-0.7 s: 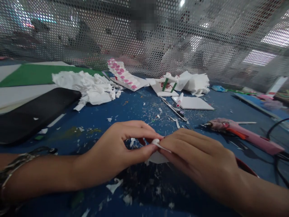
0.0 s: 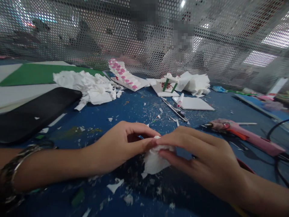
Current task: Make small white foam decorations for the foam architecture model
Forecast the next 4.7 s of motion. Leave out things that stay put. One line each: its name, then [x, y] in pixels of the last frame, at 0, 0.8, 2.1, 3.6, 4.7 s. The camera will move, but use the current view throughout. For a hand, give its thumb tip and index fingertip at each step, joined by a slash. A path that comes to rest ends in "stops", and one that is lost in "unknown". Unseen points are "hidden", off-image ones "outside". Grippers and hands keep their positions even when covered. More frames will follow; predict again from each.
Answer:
white tissue-like piece: [157, 157] [161, 163] [157, 152] [159, 150] [161, 147]
left hand: [157, 143]/[162, 147] [160, 149]/[165, 156] [155, 140]/[161, 139] [155, 151]/[167, 145] [158, 148]/[160, 146]
right hand: [165, 152]/[157, 146] [165, 152]/[166, 153] [165, 143]/[165, 146] [168, 152]/[168, 158] [168, 149]/[166, 152]

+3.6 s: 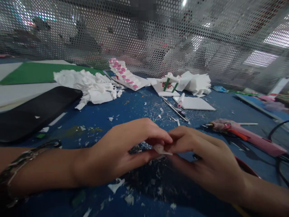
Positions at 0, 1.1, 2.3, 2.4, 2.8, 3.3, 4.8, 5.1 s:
white tissue-like piece: [161, 149] [162, 147] [164, 154] [166, 153] [163, 153] [163, 155] [161, 148] [161, 150]
left hand: [156, 151]/[168, 145] [159, 148]/[161, 146] [160, 147]/[162, 148] [159, 146]/[161, 147] [158, 145]/[160, 145] [162, 147]/[163, 147] [157, 152]/[163, 151] [158, 153]/[164, 150]
right hand: [169, 152]/[170, 158] [169, 149]/[167, 152] [168, 145]/[164, 151] [165, 142]/[163, 148] [172, 154]/[157, 150] [184, 157]/[166, 158] [170, 154]/[170, 157] [167, 152]/[169, 155]

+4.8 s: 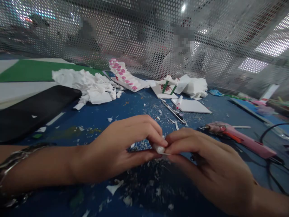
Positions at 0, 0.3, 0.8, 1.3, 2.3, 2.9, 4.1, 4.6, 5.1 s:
white tissue-like piece: [160, 149] [160, 152] [154, 150] [158, 163] [175, 159] [160, 128] [162, 147] [158, 138] [155, 137]
pink hot glue gun: [234, 134] [234, 134] [234, 134] [234, 134] [234, 134] [234, 134] [256, 135] [247, 91] [197, 114]
white and pink marker pen: [179, 103] [179, 103] [179, 103] [179, 103] [179, 103] [182, 100] [163, 99] stops
left hand: [156, 154]/[162, 152] [157, 154]/[163, 151] [153, 152]/[156, 145] [161, 166]/[162, 147] [177, 154]/[169, 152] [159, 128]/[159, 127] [154, 152]/[159, 151] [152, 144]/[155, 143] [151, 140]/[153, 140]
right hand: [169, 156]/[170, 159] [166, 154]/[168, 156] [160, 154]/[162, 155] [163, 165]/[163, 168] [179, 162]/[177, 159] [181, 100]/[178, 96] [256, 146]/[253, 147] [239, 115]/[248, 118] [201, 132]/[196, 123]

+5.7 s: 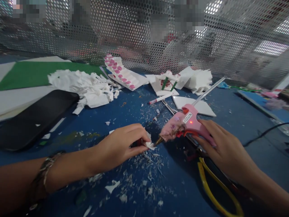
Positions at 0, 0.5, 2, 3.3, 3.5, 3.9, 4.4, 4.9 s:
white tissue-like piece: [149, 143] [151, 146] [154, 157] [157, 159] [158, 159] [157, 164] [156, 167] [157, 168]
pink hot glue gun: [187, 122] [189, 121] [213, 122] stops
left hand: [145, 146]/[148, 145] [149, 147]/[151, 146] [150, 155]/[148, 155] [149, 162]/[153, 165] [148, 163]/[155, 167] [151, 168]/[155, 170] [151, 164]/[158, 161] [154, 168]/[161, 151]
right hand: [195, 135]/[192, 127] [196, 134]/[192, 126] [170, 169]/[180, 166] [161, 166]/[166, 167] [160, 167]/[166, 168] [160, 171]/[164, 171] [160, 180]/[163, 173] [159, 175]/[164, 172]

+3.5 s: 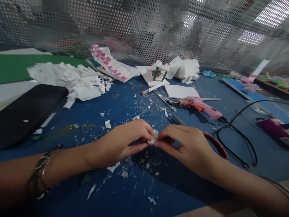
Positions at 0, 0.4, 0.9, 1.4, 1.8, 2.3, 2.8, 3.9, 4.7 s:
white tissue-like piece: [153, 138] [152, 142] [152, 144] [152, 144] [154, 145] [153, 146] [152, 148] [151, 139] [152, 134]
left hand: [144, 142]/[150, 144] [148, 146]/[151, 146] [147, 143]/[152, 138] [150, 145]/[154, 129] [154, 147]/[157, 126] [152, 147]/[156, 123] [150, 141]/[151, 120] [149, 131]/[145, 112] [149, 135]/[154, 129]
right hand: [155, 143]/[160, 145] [155, 147]/[159, 147] [155, 154]/[158, 148] [154, 150]/[158, 147] [155, 151]/[164, 151] [153, 150]/[164, 154] [150, 166]/[160, 153] [167, 139]/[163, 146] [170, 136]/[164, 145]

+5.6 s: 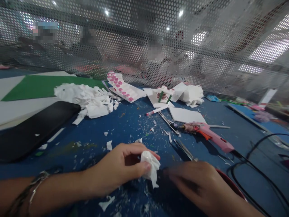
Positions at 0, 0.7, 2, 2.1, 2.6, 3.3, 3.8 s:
white tissue-like piece: [151, 166] [141, 160] [140, 162] [140, 162] [142, 158] [141, 155] [140, 151]
left hand: [152, 166]/[158, 165] [141, 163]/[142, 171] [144, 149]/[137, 172] [145, 150]/[138, 171] [145, 151]/[141, 170] [146, 158]/[141, 165] [143, 159]/[141, 163]
right hand: [171, 173]/[165, 182] [174, 177]/[166, 185] [174, 181]/[167, 189] [175, 181]/[167, 190] [174, 181]/[167, 190] [174, 184]/[168, 193] [174, 184]/[168, 193]

